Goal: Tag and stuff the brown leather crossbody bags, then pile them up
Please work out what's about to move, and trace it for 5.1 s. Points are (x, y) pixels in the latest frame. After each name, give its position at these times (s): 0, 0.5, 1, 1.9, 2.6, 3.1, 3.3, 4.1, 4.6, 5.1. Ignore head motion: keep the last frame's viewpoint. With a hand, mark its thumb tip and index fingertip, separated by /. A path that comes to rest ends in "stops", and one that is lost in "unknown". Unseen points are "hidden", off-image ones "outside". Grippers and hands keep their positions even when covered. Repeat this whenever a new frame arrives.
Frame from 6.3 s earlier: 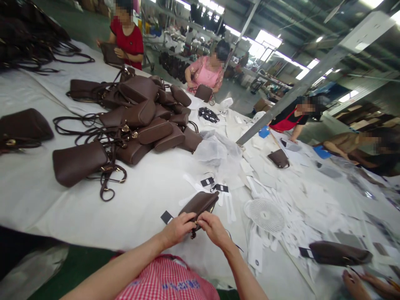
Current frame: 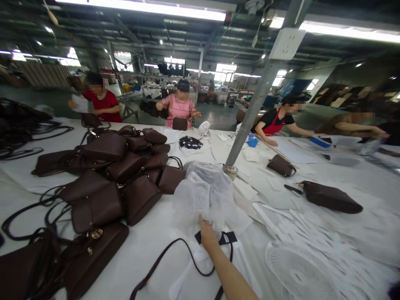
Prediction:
right hand: (205, 234)/(198, 218) (206, 231)/(205, 234) outside outside outside outside outside outside outside outside

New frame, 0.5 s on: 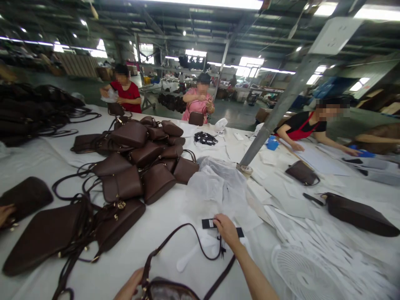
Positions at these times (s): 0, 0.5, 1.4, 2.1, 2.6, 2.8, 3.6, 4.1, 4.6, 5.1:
right hand: (214, 220)/(213, 222) outside (166, 294)/outside (166, 289)/(170, 295) (170, 294)/outside (169, 294)/(173, 298) (168, 293)/(171, 298) (172, 292)/(165, 286) (150, 277)/(148, 284) (152, 269)/(153, 281)

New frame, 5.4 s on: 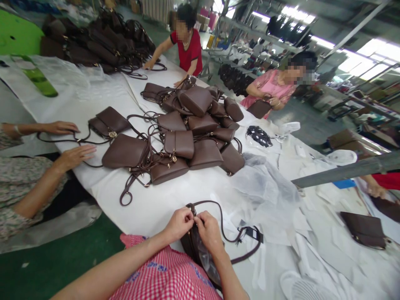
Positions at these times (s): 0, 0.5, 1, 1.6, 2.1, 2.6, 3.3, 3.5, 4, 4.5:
brown leather crossbody bag: (201, 254) (200, 254) (201, 254) (206, 257) (206, 256) (202, 248) (199, 247) (204, 251) (208, 255) (229, 273)
black hang tag: hidden hidden hidden hidden (194, 221) (193, 206) (178, 222) (160, 209) (187, 225) hidden
left hand: (192, 221)/(192, 224) (192, 223)/(192, 223) (191, 223)/(191, 223) (190, 225)/(190, 219) (187, 215)/(192, 216) (182, 207)/(187, 209) (182, 217)/(186, 215) (158, 208)/(161, 208) (208, 212)/(209, 210) (227, 220)/(225, 224)
right hand: (197, 217)/(195, 223) (196, 217)/(193, 220) (196, 217)/(193, 222) (205, 232)/(203, 223) (212, 223)/(203, 218) unknown

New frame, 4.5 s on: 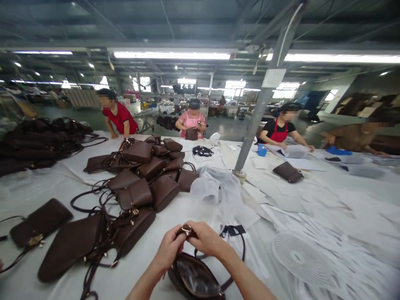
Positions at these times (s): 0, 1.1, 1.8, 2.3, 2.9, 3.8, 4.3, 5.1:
brown leather crossbody bag: (194, 276) (174, 258) (181, 264) (190, 262) (192, 273) (189, 257) (179, 269) (172, 278)
white paper strip: hidden hidden hidden hidden hidden (218, 229) (210, 249) (182, 241)
left hand: (184, 232)/(184, 237) (169, 219)/(164, 225) (168, 212)/(164, 215) (191, 242)/(194, 236) (186, 256)/(181, 261) (175, 231)/(168, 243) (179, 234)/(175, 240) (171, 230)/(171, 236)
right hand: (191, 236)/(183, 232) (206, 213)/(206, 215) (198, 229)/(200, 233) (193, 230)/(186, 221) (213, 235)/(209, 237) (215, 235)/(218, 237) (206, 241)/(206, 253) (197, 248)/(186, 231)

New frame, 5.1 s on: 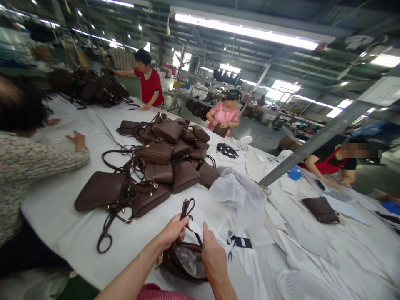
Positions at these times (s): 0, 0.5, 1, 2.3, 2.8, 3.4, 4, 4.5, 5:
brown leather crossbody bag: (186, 262) (188, 263) (191, 261) (193, 264) (192, 262) (197, 260) (202, 262) stops
white paper strip: (198, 231) hidden hidden (194, 243) (194, 238) (198, 237) (199, 236) (205, 234) (202, 231)
left hand: (191, 217)/(188, 222) (189, 226)/(189, 224) (195, 241)/(198, 219) (195, 225)/(194, 236) (193, 225)/(195, 232) (195, 231)/(198, 230) (194, 234)/(198, 235) (201, 249)/(202, 242) (197, 236)/(200, 234)
right hand: (209, 243)/(202, 223) (194, 233)/(196, 247) (193, 231)/(190, 233) (194, 236)/(188, 236) (197, 242)/(191, 229) (198, 233)/(197, 239) (203, 226)/(197, 229) (208, 219)/(207, 222) (200, 242)/(201, 230)

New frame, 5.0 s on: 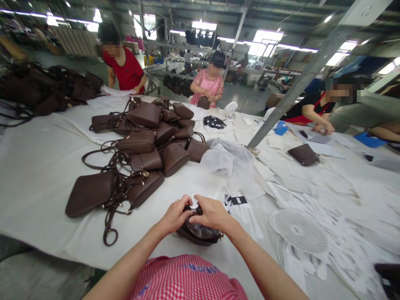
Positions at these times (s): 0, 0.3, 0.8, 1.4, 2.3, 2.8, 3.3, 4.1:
brown leather crossbody bag: (200, 229) (204, 230) (199, 230) (194, 225) (196, 220) (199, 226) (201, 227) (209, 228)
white paper strip: (194, 204) (200, 208) (197, 220) (199, 227) hidden hidden hidden hidden
left hand: (190, 210)/(192, 208) (195, 227)/(201, 223) (192, 232)/(200, 233) (195, 234)/(199, 237) (196, 229)/(193, 231) (198, 232)/(196, 231) (198, 229)/(197, 228) (214, 227)/(220, 224)
right hand: (193, 215)/(194, 204) (208, 211)/(200, 191) (203, 227)/(200, 225) (204, 227)/(197, 230) (199, 220)/(195, 221) (201, 236)/(197, 235) (203, 232)/(201, 236) (223, 228)/(218, 221)

